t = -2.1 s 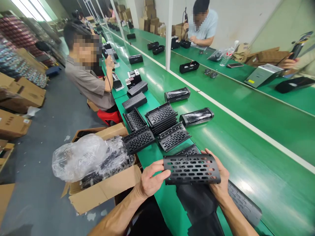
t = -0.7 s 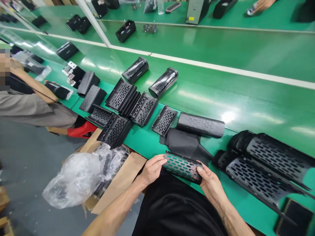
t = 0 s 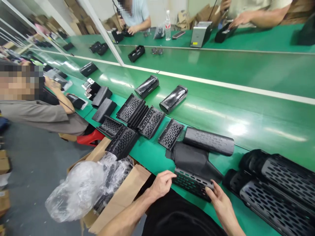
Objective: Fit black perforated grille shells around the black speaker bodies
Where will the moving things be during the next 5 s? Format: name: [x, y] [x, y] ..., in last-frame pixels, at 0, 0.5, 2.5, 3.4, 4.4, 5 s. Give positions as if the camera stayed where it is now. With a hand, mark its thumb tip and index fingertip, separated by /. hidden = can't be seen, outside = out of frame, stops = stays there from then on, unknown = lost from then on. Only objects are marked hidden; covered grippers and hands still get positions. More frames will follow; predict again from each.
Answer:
black perforated grille shell: [194, 184] [192, 183] [182, 182] hidden hidden hidden
black perforated grille shell: [151, 123] [151, 123] [168, 146] [181, 180] hidden [174, 176]
black perforated grille shell: hidden hidden [150, 123] [150, 123] [149, 123] [153, 136]
left hand: [170, 178]/[177, 177] [172, 173]/[176, 175] [154, 152]/[154, 153] [161, 165]/[164, 161] [149, 139]/[150, 141] [151, 145]/[143, 139]

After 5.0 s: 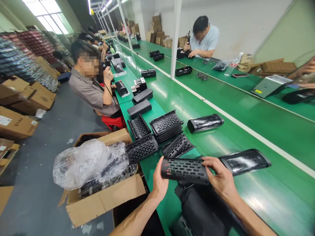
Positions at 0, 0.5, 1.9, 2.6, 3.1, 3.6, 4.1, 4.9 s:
black perforated grille shell: [185, 170] [191, 172] [197, 174] [192, 175] stops
black perforated grille shell: hidden hidden hidden hidden [169, 124] [165, 121] [246, 212] outside
black perforated grille shell: hidden hidden hidden hidden [169, 122] [164, 119] [218, 182] outside
black perforated grille shell: [165, 123] [165, 123] [165, 123] [166, 123] [169, 120] [165, 117] [227, 184] outside
left hand: [168, 170]/[163, 158] [173, 176]/[172, 182] [176, 177]/[178, 176] [153, 130]/[150, 127] [156, 120]/[155, 118] [153, 118]/[148, 114] [202, 209]/[208, 212] outside
right hand: [205, 165]/[202, 166] [209, 172]/[207, 169] [214, 168]/[213, 164] [183, 123]/[184, 125] [178, 115]/[180, 114] unknown

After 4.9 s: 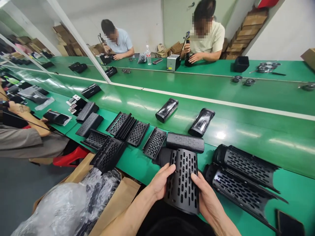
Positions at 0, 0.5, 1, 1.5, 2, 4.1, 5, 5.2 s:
black perforated grille shell: [186, 180] [180, 184] [173, 165] [152, 144] stops
black perforated grille shell: [177, 180] [168, 182] [153, 188] [147, 191] [155, 184] [163, 194] [156, 187] [161, 184]
black perforated grille shell: [172, 180] [165, 182] [148, 189] [138, 195] [148, 186] hidden [147, 189] [146, 188]
left hand: [175, 165]/[179, 165] [166, 173]/[168, 171] [146, 177]/[147, 176] [139, 184]/[139, 179] [143, 174]/[145, 179] unknown
right hand: [192, 173]/[187, 168] [188, 179]/[185, 176] [176, 156]/[177, 154] [150, 146]/[156, 143] [161, 179]/[163, 178] [169, 185]/[168, 180] [169, 181]/[170, 176] [166, 180]/[164, 180]

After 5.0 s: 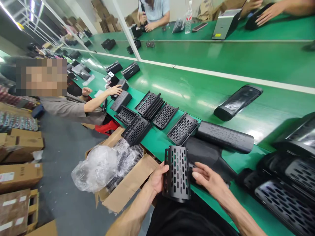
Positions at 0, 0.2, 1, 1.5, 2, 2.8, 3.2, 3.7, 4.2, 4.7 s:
black perforated grille shell: [178, 172] [185, 172] [189, 176] [213, 175] [198, 152] [190, 135] [183, 129] stops
black perforated grille shell: [172, 172] [172, 172] [176, 173] [171, 164] [167, 165] [164, 165] [170, 167] [193, 174] [200, 183] [201, 184]
left hand: [169, 166]/[172, 162] [172, 162]/[174, 159] [170, 155]/[180, 159] [165, 153]/[162, 152] [159, 154]/[158, 153] [156, 154]/[159, 156] [161, 158]/[164, 157] [183, 171]/[187, 170] [184, 175]/[182, 175] [184, 172]/[180, 177]
right hand: [195, 172]/[195, 166] [194, 170]/[189, 168] [203, 173]/[199, 170] [223, 172]/[217, 169] [209, 150]/[204, 148] [188, 129]/[195, 133] [191, 148]/[192, 150] [213, 190]/[209, 184] [221, 192]/[216, 186] [222, 193]/[218, 187]

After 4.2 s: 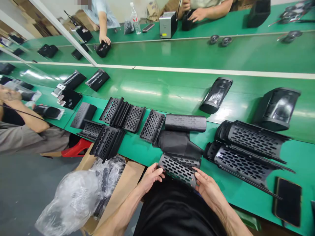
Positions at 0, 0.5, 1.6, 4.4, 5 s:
black perforated grille shell: [186, 161] [186, 161] [186, 161] outside hidden
black perforated grille shell: [178, 170] [179, 171] [178, 172] outside hidden
left hand: [163, 169]/[163, 169] [163, 167]/[161, 172] [163, 170]/[157, 175] [256, 209]/[261, 211] unknown
right hand: [194, 172]/[191, 167] [195, 171]/[194, 167] [195, 168]/[196, 171] outside [221, 202]/[224, 204]

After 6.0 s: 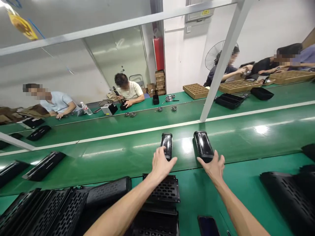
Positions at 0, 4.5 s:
black speaker body: [166, 146] [193, 189]
black speaker body: [203, 146] [209, 205]
right hand: [201, 157]/[218, 153] outside/[163, 232]

